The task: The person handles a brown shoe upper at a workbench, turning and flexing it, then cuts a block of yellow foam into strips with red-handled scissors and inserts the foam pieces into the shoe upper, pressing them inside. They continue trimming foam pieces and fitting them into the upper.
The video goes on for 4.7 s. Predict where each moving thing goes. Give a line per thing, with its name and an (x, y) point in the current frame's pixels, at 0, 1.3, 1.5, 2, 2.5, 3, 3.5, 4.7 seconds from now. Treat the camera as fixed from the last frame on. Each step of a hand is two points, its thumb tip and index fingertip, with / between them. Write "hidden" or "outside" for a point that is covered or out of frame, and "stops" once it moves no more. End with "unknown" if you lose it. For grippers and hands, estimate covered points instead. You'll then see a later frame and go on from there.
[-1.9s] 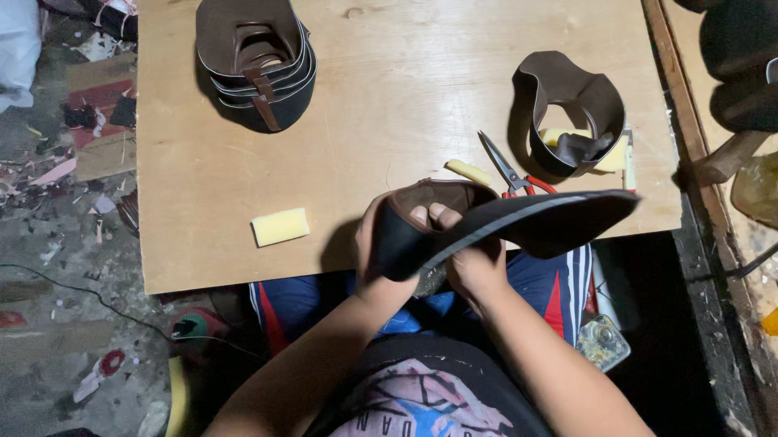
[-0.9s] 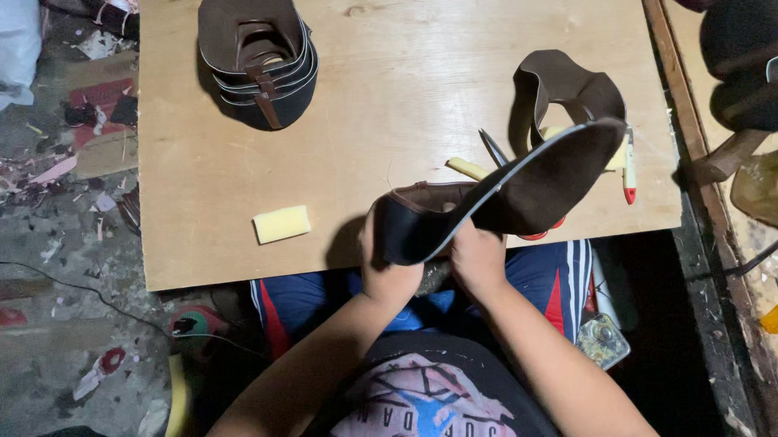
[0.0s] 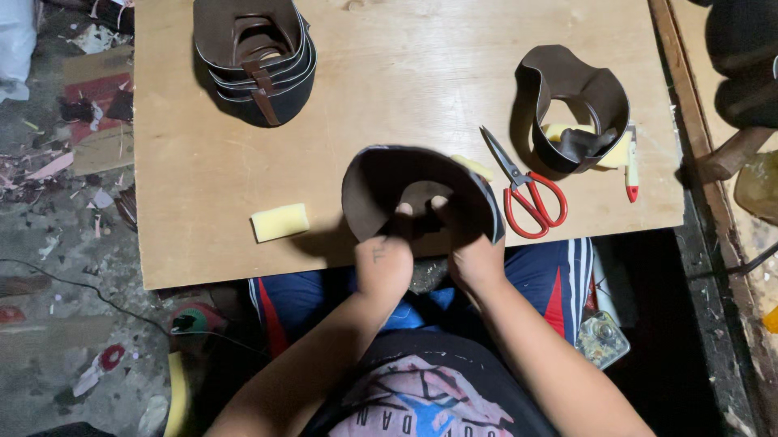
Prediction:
black shoe upper with brown lining: (419, 188) (428, 325) (428, 329) (415, 331) (412, 330) (417, 306) (459, 207) (459, 150)
left hand: (403, 223)/(402, 245) (406, 239)/(410, 222) (408, 241)/(409, 218) (400, 228)/(395, 226) (407, 234)/(409, 234) (409, 233)/(419, 219) (405, 216)/(411, 197) (431, 241)/(433, 230)
right hand: (442, 208)/(451, 193) (425, 238)/(435, 222) (428, 238)/(438, 220) (425, 263)/(432, 235) (426, 250)/(432, 242) (435, 243)/(430, 234) (466, 207)/(459, 193) (506, 244)/(469, 203)

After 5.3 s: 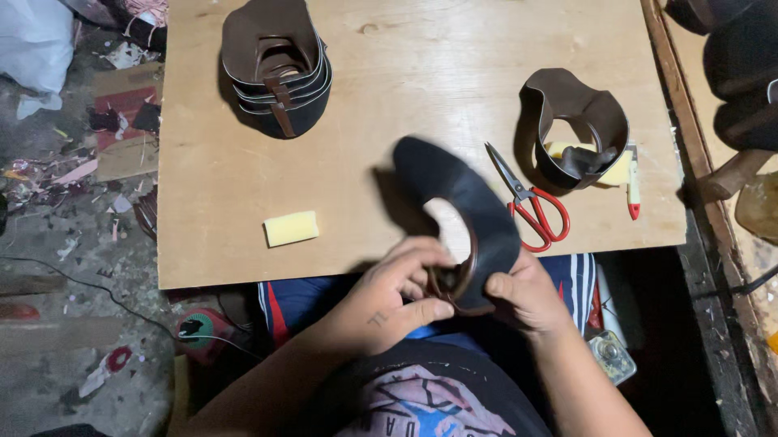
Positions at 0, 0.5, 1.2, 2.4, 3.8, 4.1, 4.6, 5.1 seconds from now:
black shoe upper with brown lining: (464, 218) (431, 121) (272, 20) (265, 33) stops
black shoe upper with brown lining: (576, 121) (576, 121) (576, 121) (386, 139) (459, 279) (457, 280) (451, 278) (303, 163)
red-handled scissors: (524, 195) (524, 195) (524, 195) (522, 197) (429, 248) (428, 247) (428, 245) (546, 201)
left hand: (446, 313)/(453, 264) (381, 174)/(364, 164) (255, 34)/(203, 12) (389, 246)/(378, 202) (407, 222)/(375, 214) (405, 224)/(372, 215) (406, 225)/(370, 214) (377, 228)/(354, 206)
right hand: (494, 286)/(475, 258) (438, 295)/(442, 238) (505, 255)/(515, 223) (523, 231)/(544, 209) (510, 292)/(490, 278) (511, 291)/(488, 281) (500, 301)/(483, 287) (539, 229)/(562, 219)

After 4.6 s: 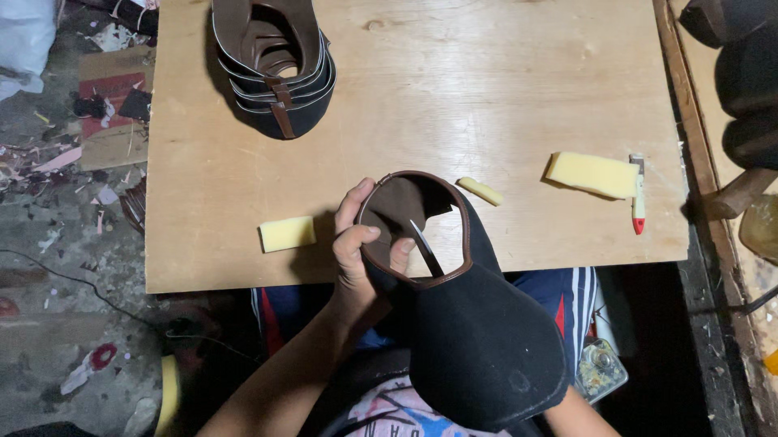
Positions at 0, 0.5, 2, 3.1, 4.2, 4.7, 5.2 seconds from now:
black shoe upper with brown lining: (456, 295) (303, 167) (383, 300) (361, 260) (374, 269) (370, 272) (390, 279)
red-handled scissors: (428, 251) (549, 211) (545, 197) stops
thin yellow foam strip: (480, 191) (480, 191) (480, 191) (432, 231) (406, 222) (403, 228) hidden
left hand: (410, 237)/(374, 226) (378, 236)/(354, 212) (421, 256)/(409, 244) (410, 263)/(426, 229) (408, 250)/(409, 216) (401, 241)/(400, 223) (403, 245)/(399, 227)
right hand: (500, 312)/(482, 296) (541, 240)/(565, 230) (438, 264)/(439, 239) (436, 234)/(438, 234) (403, 225)/(414, 227) (406, 232)/(417, 232) (400, 245)/(411, 227)

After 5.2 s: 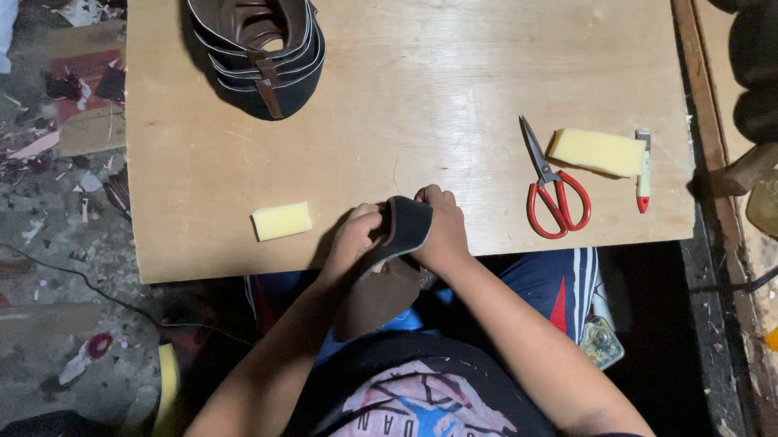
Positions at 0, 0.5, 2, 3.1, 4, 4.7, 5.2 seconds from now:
black shoe upper with brown lining: (389, 265) (378, 269) (371, 256) (392, 254) (394, 303) stops
left hand: (401, 229)/(397, 211) (408, 238)/(414, 219) (415, 245)/(423, 209) (419, 248)/(432, 219) (395, 224)/(390, 203) (405, 227)/(400, 223) (389, 219)/(398, 220)
right hand: (398, 229)/(409, 210) (412, 222)/(417, 215) (419, 245)/(409, 235) (428, 239)/(438, 222) (409, 266)/(410, 253) (414, 256)/(438, 261) (415, 259)/(420, 251)

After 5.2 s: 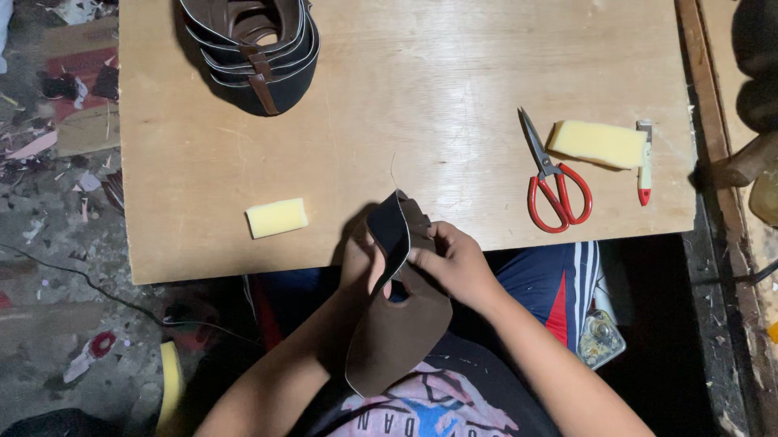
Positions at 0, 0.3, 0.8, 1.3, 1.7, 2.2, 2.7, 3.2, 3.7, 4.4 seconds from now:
black shoe upper with brown lining: (396, 295) (399, 292) (409, 274) (408, 288) (425, 268) (388, 284) (414, 289) (412, 297) (411, 267) (407, 269)
left hand: (386, 215)/(396, 216) (394, 226)/(399, 215) (410, 232)/(417, 230) (400, 223)/(404, 220) (402, 227)/(411, 226) (408, 236)/(418, 229) (408, 232)/(405, 233) (415, 238)/(409, 235) (406, 239)/(408, 222) (422, 247)/(429, 240)
right hand: (413, 255)/(419, 246) (415, 252)/(417, 247) (427, 231)/(436, 221) (421, 248)/(431, 243) (417, 249)/(427, 235) (419, 244)/(437, 220) (427, 246)/(441, 240) (420, 251)/(432, 241) (435, 243)/(439, 235) (428, 237)/(433, 231)

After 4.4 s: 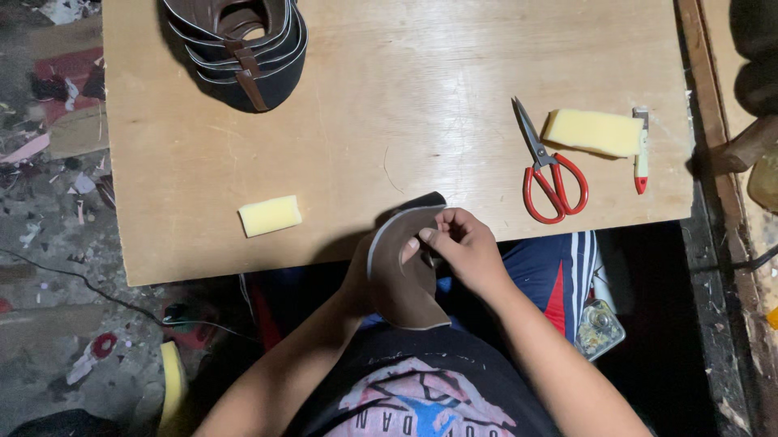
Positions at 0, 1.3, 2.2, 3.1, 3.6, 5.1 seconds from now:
black shoe upper with brown lining: (404, 263) (476, 234) (470, 162) (439, 150) (447, 187) (333, 242)
left hand: (418, 242)/(425, 234) (434, 245)/(435, 208) (401, 201)/(389, 171) (423, 240)/(431, 212) (445, 308)/(435, 293) (410, 245)/(429, 230)
right hand: (424, 231)/(429, 225) (446, 199)/(454, 194) (457, 190)/(459, 182) (441, 220)/(432, 222) (485, 249)/(454, 250) (460, 246)/(457, 214)

